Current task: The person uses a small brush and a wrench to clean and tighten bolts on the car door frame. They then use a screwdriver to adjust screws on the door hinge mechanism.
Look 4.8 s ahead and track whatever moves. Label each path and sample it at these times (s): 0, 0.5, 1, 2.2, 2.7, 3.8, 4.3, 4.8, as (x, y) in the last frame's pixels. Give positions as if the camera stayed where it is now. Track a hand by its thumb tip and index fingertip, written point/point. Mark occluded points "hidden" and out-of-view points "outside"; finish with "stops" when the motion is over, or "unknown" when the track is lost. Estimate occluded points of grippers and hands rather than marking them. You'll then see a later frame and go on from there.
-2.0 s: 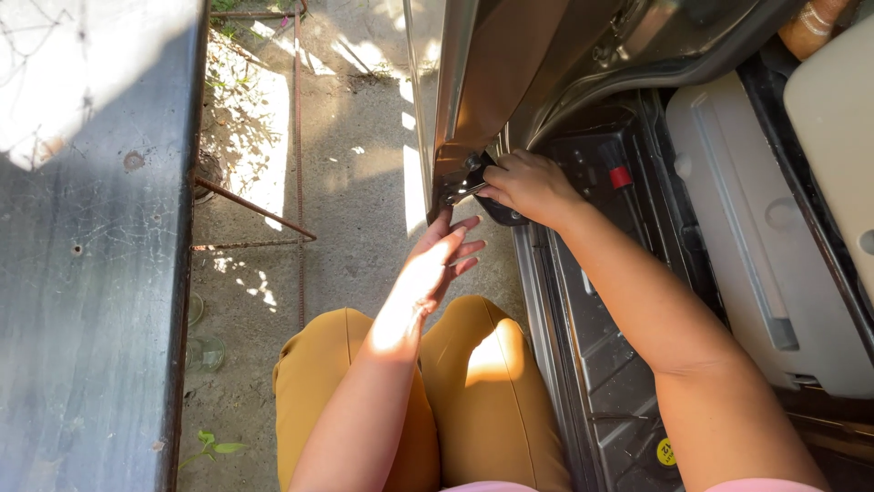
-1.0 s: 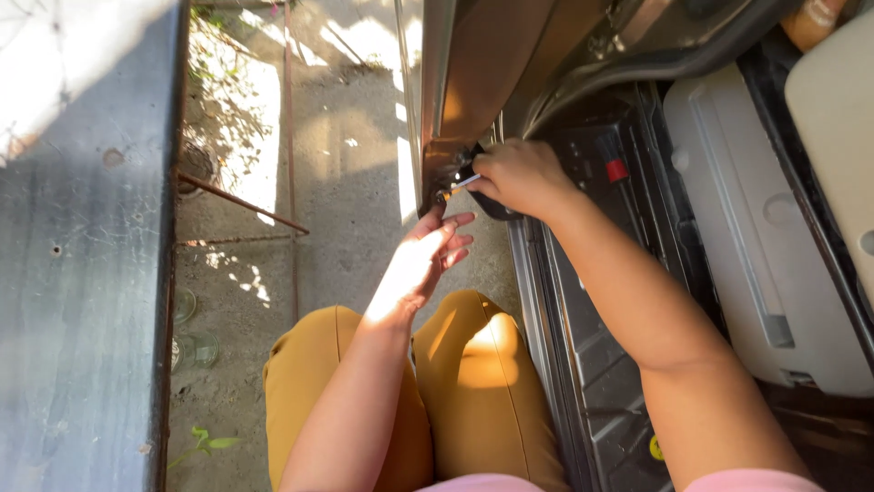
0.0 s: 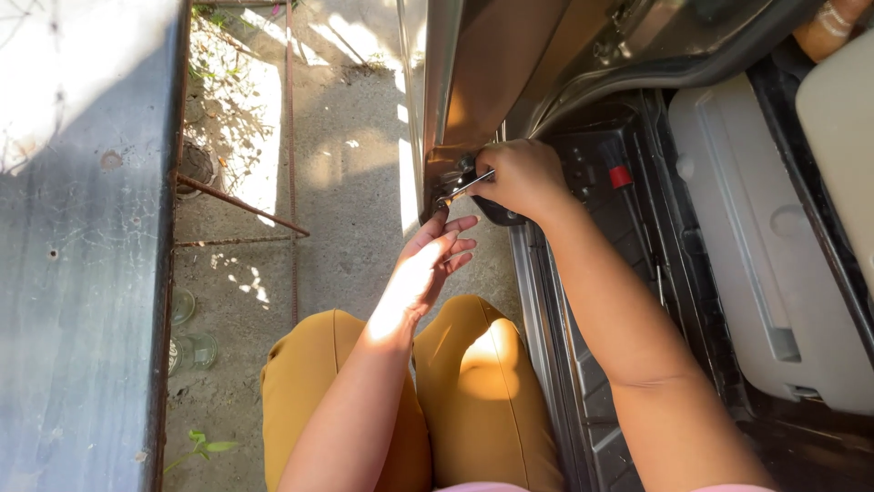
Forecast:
small silver wrench: (470, 184) (512, 257) (498, 230) (470, 192) (473, 196) (491, 235) (485, 207) (479, 199)
left hand: (453, 234)/(448, 208) (493, 275)/(492, 257) (510, 270)/(506, 268) (455, 204)/(418, 172) (453, 208)/(417, 173) (466, 226)/(455, 227) (453, 220)/(419, 215) (462, 207)/(406, 132)
right hand: (469, 189)/(482, 178) (525, 256)/(516, 239) (493, 239)/(478, 239) (480, 192)/(478, 187) (481, 194)/(486, 192) (509, 239)/(489, 222) (502, 215)/(494, 207) (492, 202)/(483, 193)

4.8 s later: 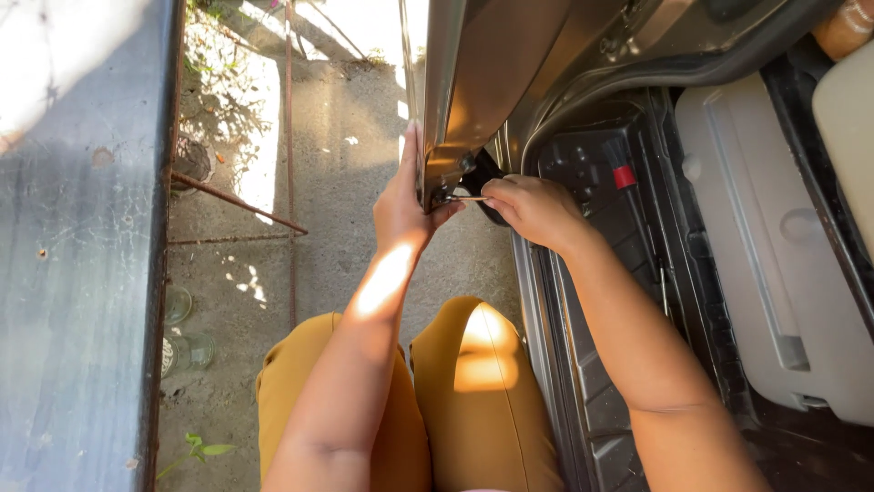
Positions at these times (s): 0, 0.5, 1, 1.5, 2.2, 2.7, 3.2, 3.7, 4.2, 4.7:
small silver wrench: (478, 198) (470, 190) (471, 195) (472, 209) (465, 206) (465, 202) (461, 200) (456, 208) (462, 205) (467, 201)
left hand: (460, 207)/(402, 128) (453, 202)/(407, 126) (453, 204)/(410, 129) (451, 210)/(414, 142) stops
right hand: (491, 201)/(482, 192) (490, 193)/(483, 187) (472, 198)/(484, 191) (470, 207)/(491, 208) (462, 207)/(481, 223) (464, 205)/(482, 211) (456, 203)/(474, 211) (455, 208)/(474, 221) (459, 207)/(475, 214) (465, 200)/(483, 214)

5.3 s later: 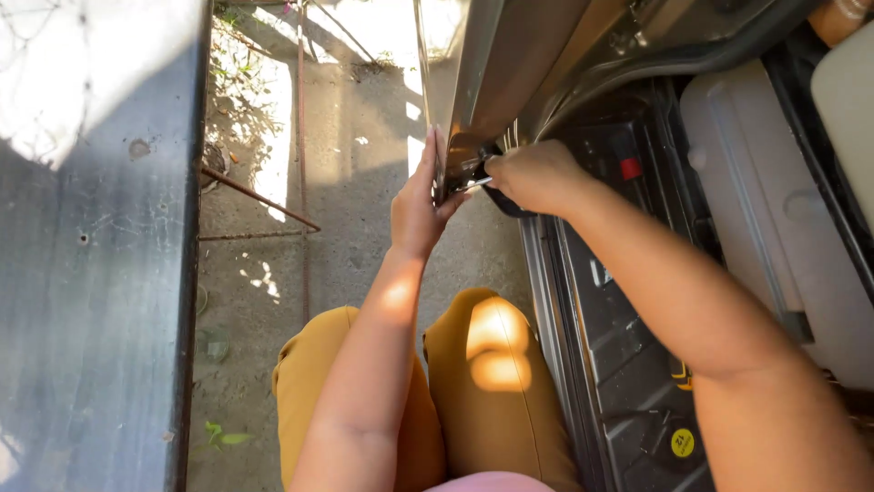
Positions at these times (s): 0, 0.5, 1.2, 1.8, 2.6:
small silver wrench: (481, 182) (487, 190) (489, 175) (466, 198) (440, 225)
right hand: (490, 181)/(491, 179) (490, 188)/(501, 178) (502, 160)/(500, 169) (416, 227)/(419, 227) (447, 254)/(427, 236)

